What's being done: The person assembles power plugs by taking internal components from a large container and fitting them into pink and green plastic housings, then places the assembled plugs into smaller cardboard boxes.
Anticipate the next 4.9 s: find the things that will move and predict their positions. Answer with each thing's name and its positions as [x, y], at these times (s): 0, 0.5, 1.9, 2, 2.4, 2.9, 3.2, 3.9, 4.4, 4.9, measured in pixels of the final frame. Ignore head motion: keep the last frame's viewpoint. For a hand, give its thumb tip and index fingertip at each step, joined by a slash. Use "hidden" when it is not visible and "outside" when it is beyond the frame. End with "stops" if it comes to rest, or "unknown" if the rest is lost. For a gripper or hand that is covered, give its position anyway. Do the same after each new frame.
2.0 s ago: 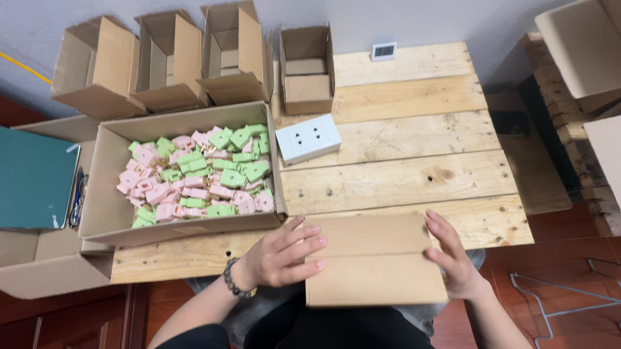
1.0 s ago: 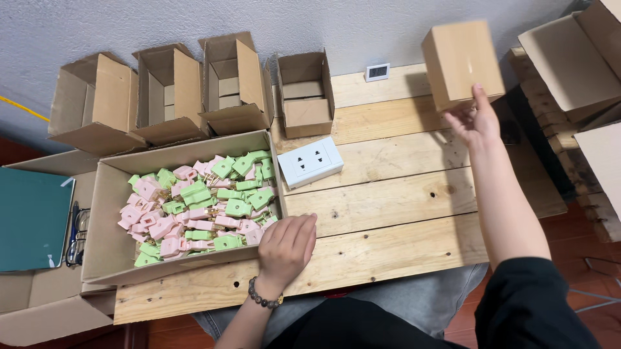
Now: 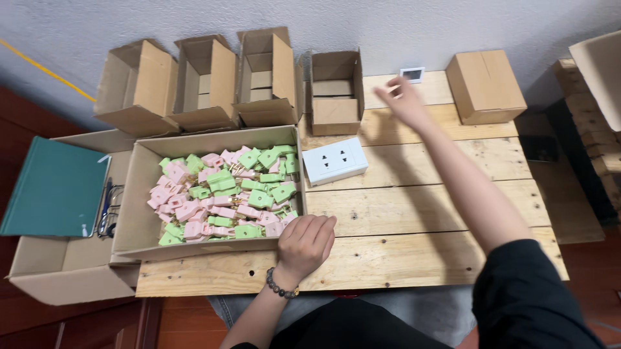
small open cardboard box: [337, 93] [417, 85] [440, 198] [443, 203] [440, 206] [439, 190] [436, 195] [451, 173] stops
left hand: [332, 225]/[336, 219] [328, 224]/[330, 217] [407, 225]/[412, 208] [409, 226]/[411, 212] [410, 253]/[408, 210] [443, 178]/[449, 156] [429, 162]/[435, 167] [228, 188]/[237, 179] [205, 185]/[204, 190] [279, 192]/[299, 171]
right hand: [377, 90]/[391, 87] [448, 97]/[451, 102] [449, 228]/[441, 237] [447, 237]/[444, 251] [422, 260]/[429, 240] [423, 253]/[434, 245] [424, 252]/[436, 243] [443, 228]/[450, 213] [448, 214]/[452, 210] [502, 239]/[515, 206]

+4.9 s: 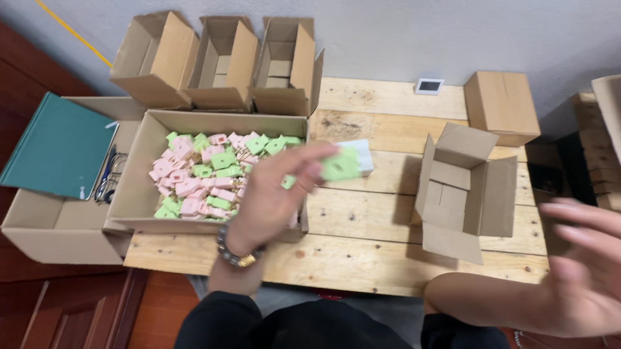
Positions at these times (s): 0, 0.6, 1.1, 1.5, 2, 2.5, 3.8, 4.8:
green power plug: [341, 165] [405, 187] [398, 190] [398, 191] [403, 195] [394, 204] [409, 190] [405, 187]
left hand: [313, 169]/[333, 152] [383, 186]/[405, 156] [381, 195]/[378, 166] [384, 188]/[387, 164] [386, 211]/[384, 174] [377, 190]/[403, 178] [401, 195]/[411, 166] [404, 211]/[391, 165]
right hand: [534, 249]/[552, 218] [404, 204]/[429, 172] [409, 210]/[413, 183] [403, 214]/[416, 186] [418, 218]/[422, 180] [388, 220]/[398, 195] [397, 196]/[419, 177] [426, 203]/[429, 175]

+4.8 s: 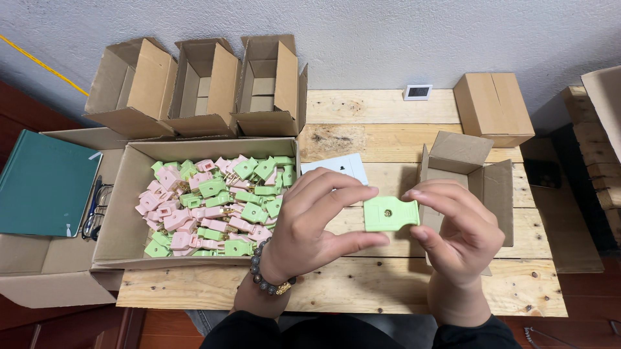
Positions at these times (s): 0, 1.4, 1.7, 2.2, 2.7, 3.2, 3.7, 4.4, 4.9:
green power plug: [390, 213] [386, 210] [377, 216] [387, 229] [392, 214] [404, 224] [393, 213] [393, 218] [389, 211]
left hand: [389, 242]/[372, 193] [375, 219]/[368, 196] [353, 210]/[354, 214] [387, 237]/[385, 227] [375, 218]/[371, 199] [389, 243]/[387, 199] [374, 223]/[375, 205] [382, 239]/[375, 203] [374, 217]/[376, 193]
right hand: [413, 228]/[415, 196] [402, 225]/[414, 202] [399, 224]/[404, 219] [392, 217]/[378, 191] [415, 233]/[425, 197] [424, 249]/[428, 211] [408, 228]/[419, 202] [415, 235]/[420, 196] [401, 235]/[417, 201]

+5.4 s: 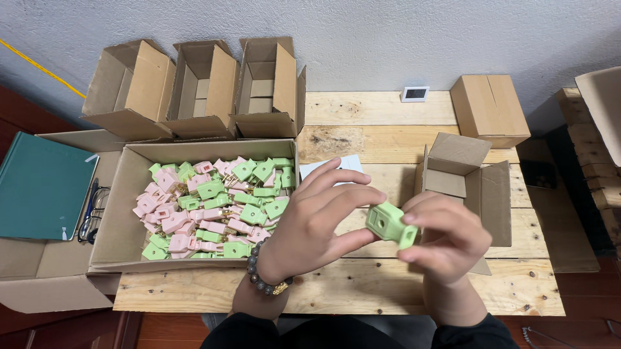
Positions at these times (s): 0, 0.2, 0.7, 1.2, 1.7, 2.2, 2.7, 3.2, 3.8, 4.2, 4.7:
green power plug: [391, 224] [389, 222] [393, 217] [382, 220] [378, 212] [373, 211] [388, 211] [376, 212] [341, 165] hidden hidden
white power socket: [334, 169] [334, 169] [334, 169] [334, 169] [334, 169] [334, 169] [334, 169] [334, 169] [336, 181] [335, 173] [332, 170]
left hand: [382, 230]/[379, 201] [381, 224]/[384, 198] [384, 241]/[380, 193] [388, 228]/[385, 203] [379, 220]/[387, 191] [378, 234]/[369, 189] [365, 219]/[372, 192] [375, 239]/[373, 185] [339, 177]/[342, 153] [334, 170]/[333, 159] [353, 156]/[348, 165]
right hand: [397, 255]/[406, 218] [394, 253]/[406, 220] [416, 232]/[411, 208] [393, 209]/[374, 184] [396, 231]/[408, 206] [399, 218]/[402, 200] [416, 224]/[424, 203] [407, 216]/[405, 190] [334, 194]/[349, 166] [330, 194]/[351, 150] [334, 186]/[347, 156]

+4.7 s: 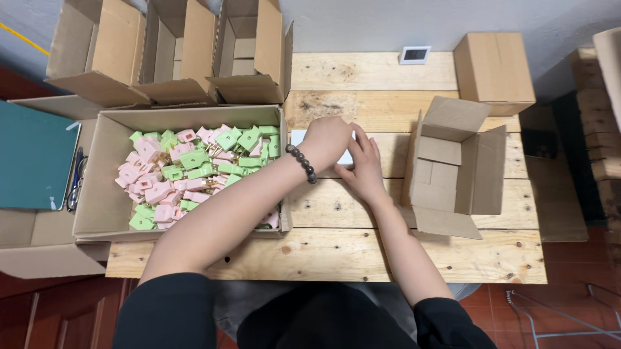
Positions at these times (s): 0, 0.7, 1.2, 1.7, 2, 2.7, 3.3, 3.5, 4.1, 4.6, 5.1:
green power plug: hidden [325, 137] hidden hidden hidden [342, 213] [443, 143] [426, 145] [424, 157] stops
left hand: [347, 132]/[342, 141] [318, 134]/[330, 132] [314, 141]/[317, 143] [317, 139]/[315, 144] [312, 137]/[313, 142] [337, 224]/[354, 196] [325, 288]/[335, 252] [313, 288]/[324, 259] [255, 263]/[266, 238] [248, 172]/[245, 163] [249, 155]/[243, 128]
right hand: [326, 164]/[340, 132] [325, 164]/[341, 129] [326, 164]/[342, 130] [326, 164]/[342, 130] [327, 162]/[339, 131] [351, 216]/[357, 183] [443, 144]/[444, 151] [425, 143]/[430, 152] [435, 151]/[443, 161] [399, 248]/[397, 247] outside/[601, 255]

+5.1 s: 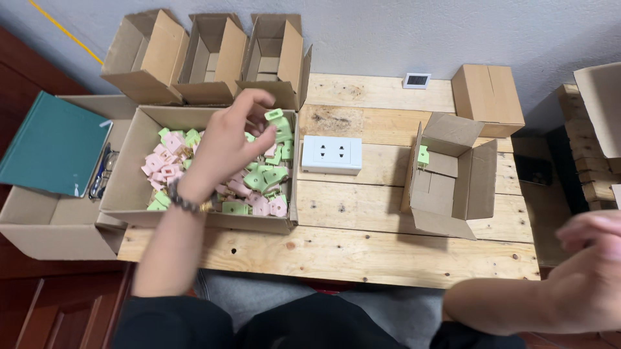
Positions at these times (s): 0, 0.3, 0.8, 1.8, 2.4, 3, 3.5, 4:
green power plug: [277, 119] [362, 178] [384, 166] [374, 174] [388, 171] [385, 168] [390, 169] [381, 161]
left hand: [276, 128]/[273, 106] [346, 183]/[351, 157] [363, 167]/[368, 142] [364, 163]/[377, 142] [369, 182]/[374, 152] [366, 166]/[375, 140] [373, 175]/[383, 146] [362, 159]/[375, 126]
right hand: [603, 230]/[582, 224] [423, 223]/[453, 182] [387, 187]/[408, 158] [365, 193]/[381, 171] [392, 197]/[411, 159] [381, 199]/[411, 165] [401, 174]/[418, 153] [383, 185]/[409, 156]

